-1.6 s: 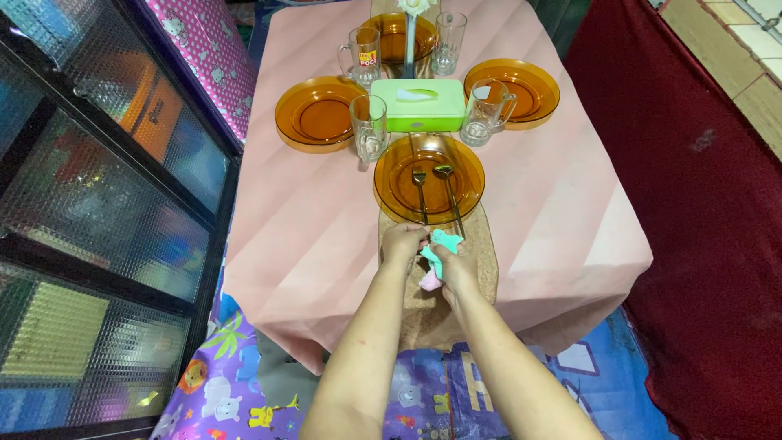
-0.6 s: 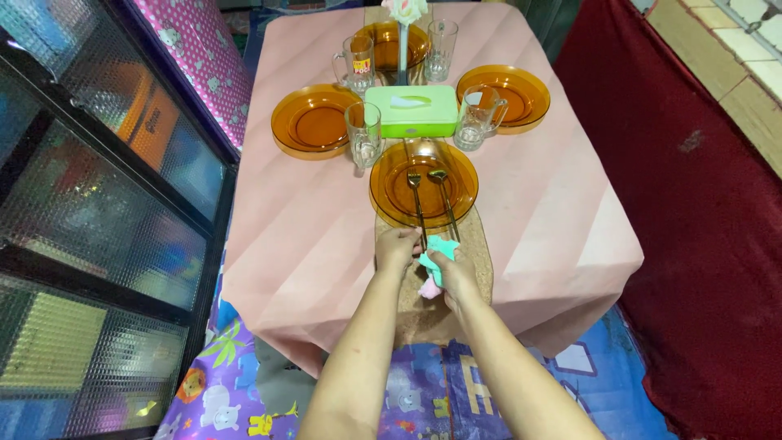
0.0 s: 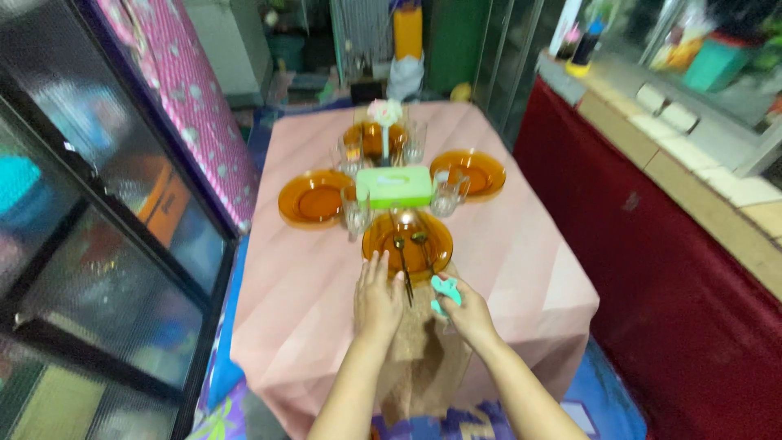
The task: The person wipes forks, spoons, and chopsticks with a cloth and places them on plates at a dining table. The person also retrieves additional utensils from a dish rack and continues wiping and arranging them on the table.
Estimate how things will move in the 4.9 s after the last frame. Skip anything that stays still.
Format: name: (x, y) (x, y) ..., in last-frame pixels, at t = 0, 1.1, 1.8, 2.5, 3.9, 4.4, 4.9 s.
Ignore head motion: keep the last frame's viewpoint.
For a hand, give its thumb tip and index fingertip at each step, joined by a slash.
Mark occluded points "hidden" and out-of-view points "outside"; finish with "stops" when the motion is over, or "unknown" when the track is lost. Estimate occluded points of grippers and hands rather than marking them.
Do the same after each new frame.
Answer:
green and pink cloth: (445, 292) outside outside hidden hidden hidden hidden
left hand: (400, 276)/(388, 252) (696, 195)/(693, 123) outside unknown
right hand: (432, 303)/(433, 277) outside outside unknown

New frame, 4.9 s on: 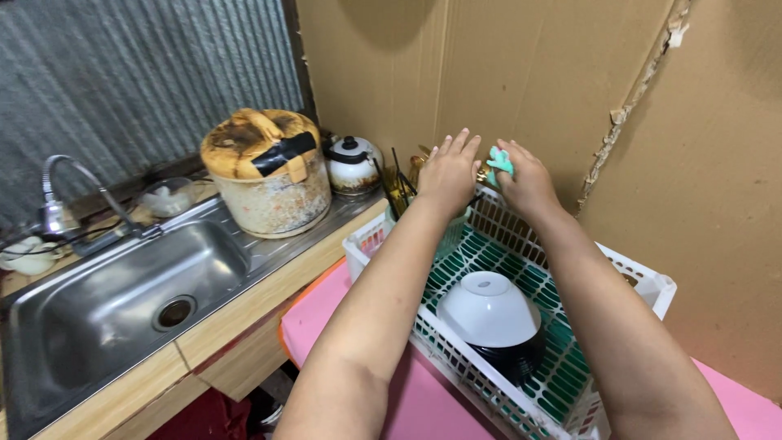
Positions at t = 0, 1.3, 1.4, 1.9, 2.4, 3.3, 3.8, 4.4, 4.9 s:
green and pink cloth: (499, 163) (483, 166) (483, 164) (518, 141) (395, 161) outside hidden hidden hidden
gold long-handled spoon: hidden (464, 167) (464, 164) (481, 139) (342, 186) outside hidden hidden hidden
left hand: (478, 165)/(478, 139) (460, 174)/(462, 157) (461, 170)/(463, 152) (481, 142)/(478, 123) (352, 175)/(350, 155) outside unknown
right hand: (498, 171)/(496, 140) (473, 159)/(478, 155) (470, 154)/(477, 152) (513, 119)/(518, 119) (369, 128)/(377, 115) outside unknown

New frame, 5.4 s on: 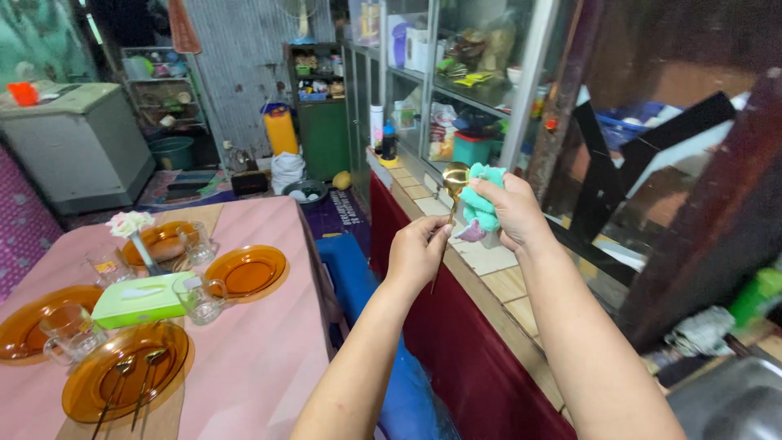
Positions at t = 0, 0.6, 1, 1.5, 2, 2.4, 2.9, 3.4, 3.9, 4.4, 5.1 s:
green and pink cloth: (480, 200) (404, 184) (365, 187) (329, 183) (296, 176) (275, 170) (255, 162) (240, 172) (246, 177) (252, 179) (235, 193)
gold long-handled spoon: (448, 219) (382, 200) (350, 206) (322, 203) (292, 197) (271, 192) (252, 188) (239, 189) (237, 189) (236, 192) (236, 207)
left hand: (449, 229)/(453, 221) (381, 205)/(386, 202) (350, 205)/(353, 202) (327, 202)/(328, 198) (295, 194)/(294, 191) (271, 196)/(270, 192) (250, 196)/(248, 193) (240, 188)/(239, 184) (233, 193)/(232, 191) (236, 198)/(235, 197) (242, 207)/(241, 208)
right hand: (470, 181)/(474, 179) (396, 167)/(398, 165) (360, 169)/(366, 170) (324, 171)/(326, 170) (292, 166)/(290, 166) (266, 169)/(264, 168) (243, 156)/(248, 158) (232, 163)/(230, 166) (232, 171)/(235, 175) (233, 172)/(241, 176) (214, 185)/(232, 194)

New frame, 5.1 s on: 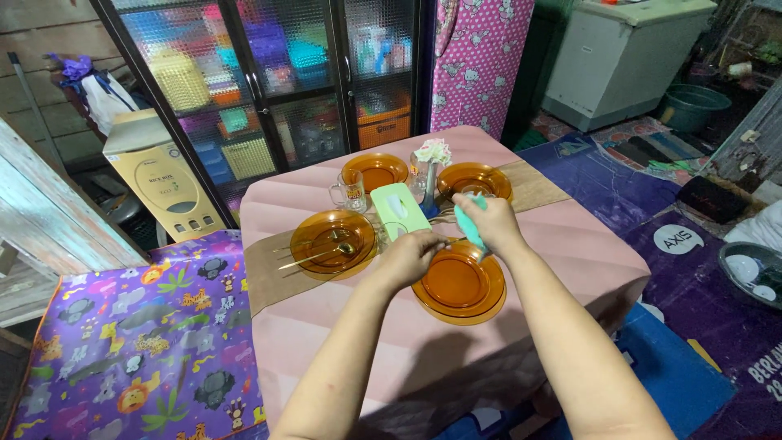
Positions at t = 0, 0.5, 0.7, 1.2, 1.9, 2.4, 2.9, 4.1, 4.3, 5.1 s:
green and pink cloth: (469, 224) (472, 207) (474, 200) (474, 181) (466, 190) (462, 193) (455, 204) (477, 196) (468, 179) (457, 196)
gold long-handled spoon: (445, 240) (449, 229) (450, 223) (445, 210) (436, 203) (439, 203) (438, 203) (442, 204) (447, 206) (460, 201)
left hand: (442, 246)/(447, 244) (446, 232)/(454, 226) (447, 232)/(453, 226) (441, 213)/(449, 208) (436, 211)/(444, 204) (437, 209)/(445, 204) (431, 211)/(440, 207) (435, 211)/(442, 203) (444, 212)/(451, 206) (446, 225)/(450, 226)
right hand: (457, 197)/(467, 221) (469, 175)/(477, 194) (476, 162)/(474, 187) (469, 142)/(468, 163) (440, 173)/(458, 175) (439, 165)/(455, 175) (435, 176)/(448, 181) (443, 171)/(451, 184) (471, 135)/(471, 150) (467, 166)/(468, 176)

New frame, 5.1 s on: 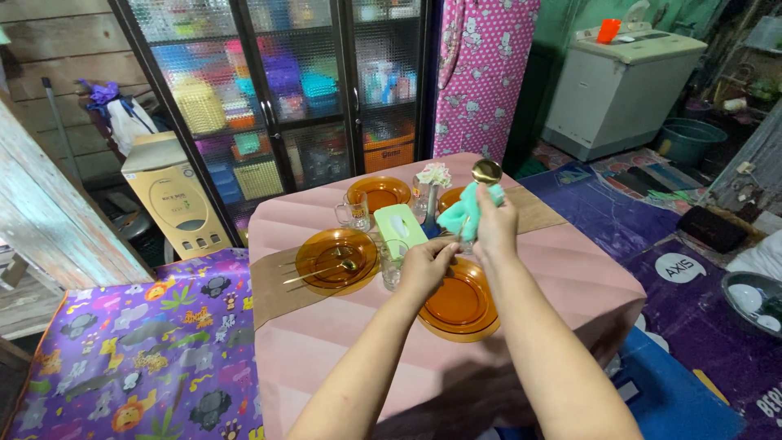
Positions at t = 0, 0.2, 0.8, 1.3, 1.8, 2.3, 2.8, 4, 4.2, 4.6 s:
green and pink cloth: (466, 213) (447, 222) (453, 227) (443, 247) (444, 248) (445, 261) (457, 191) (480, 221) (493, 224) (485, 247)
gold long-handled spoon: (468, 219) (463, 205) (463, 206) (445, 228) (433, 208) (413, 200) (439, 216) (443, 215) (444, 222) (448, 242)
left hand: (454, 242)/(458, 243) (444, 243)/(446, 247) (453, 251)/(453, 257) (447, 208)/(446, 209) (427, 192)/(427, 193) (396, 174)/(403, 174) (447, 216)/(452, 209) (446, 214)/(451, 216) (441, 223)/(446, 226) (452, 249)/(449, 251)
right hand: (475, 185)/(476, 194) (447, 213)/(452, 203) (459, 210)/(458, 211) (444, 225)/(442, 229) (440, 229)/(436, 230) (441, 250)/(437, 245) (460, 193)/(449, 170) (455, 182)/(467, 194) (462, 205)/(474, 206) (459, 256)/(460, 249)

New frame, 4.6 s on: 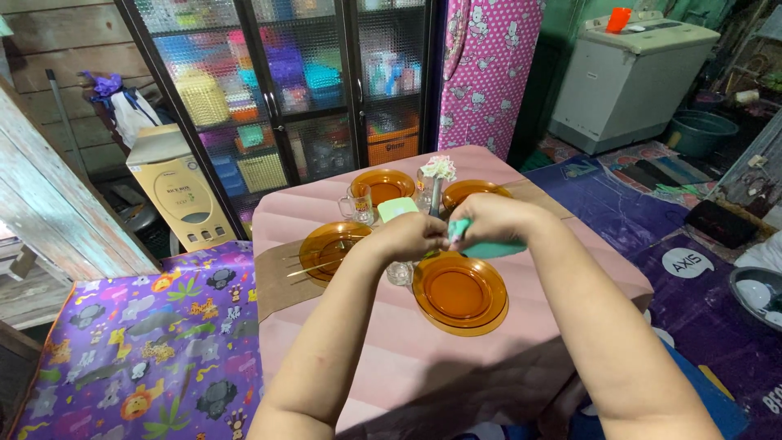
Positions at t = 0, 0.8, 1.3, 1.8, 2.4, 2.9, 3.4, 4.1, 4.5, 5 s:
green and pink cloth: (481, 242) (456, 211) (476, 213) (476, 196) (479, 200) (474, 211) (482, 194) (465, 204) (470, 228) (487, 233)
gold long-handled spoon: (444, 237) (442, 202) (443, 215) (448, 216) (443, 215) (443, 214) (440, 214) (439, 209) (442, 224) (447, 226)
left hand: (448, 245)/(445, 247) (441, 202)/(441, 204) (446, 227)/(448, 225) (452, 222)/(453, 223) (442, 219)/(447, 220) (445, 217)/(449, 220) (437, 220)/(442, 222) (436, 211)/(442, 217) (442, 227)/(445, 231) (444, 231)/(441, 234)
right hand: (455, 252)/(456, 244) (449, 180)/(456, 192) (452, 188)/(464, 190) (471, 164)/(476, 173) (509, 163)/(478, 176) (470, 173)/(473, 182) (481, 166)/(492, 171) (486, 174)/(462, 175) (463, 220)/(466, 208) (467, 234)/(461, 218)

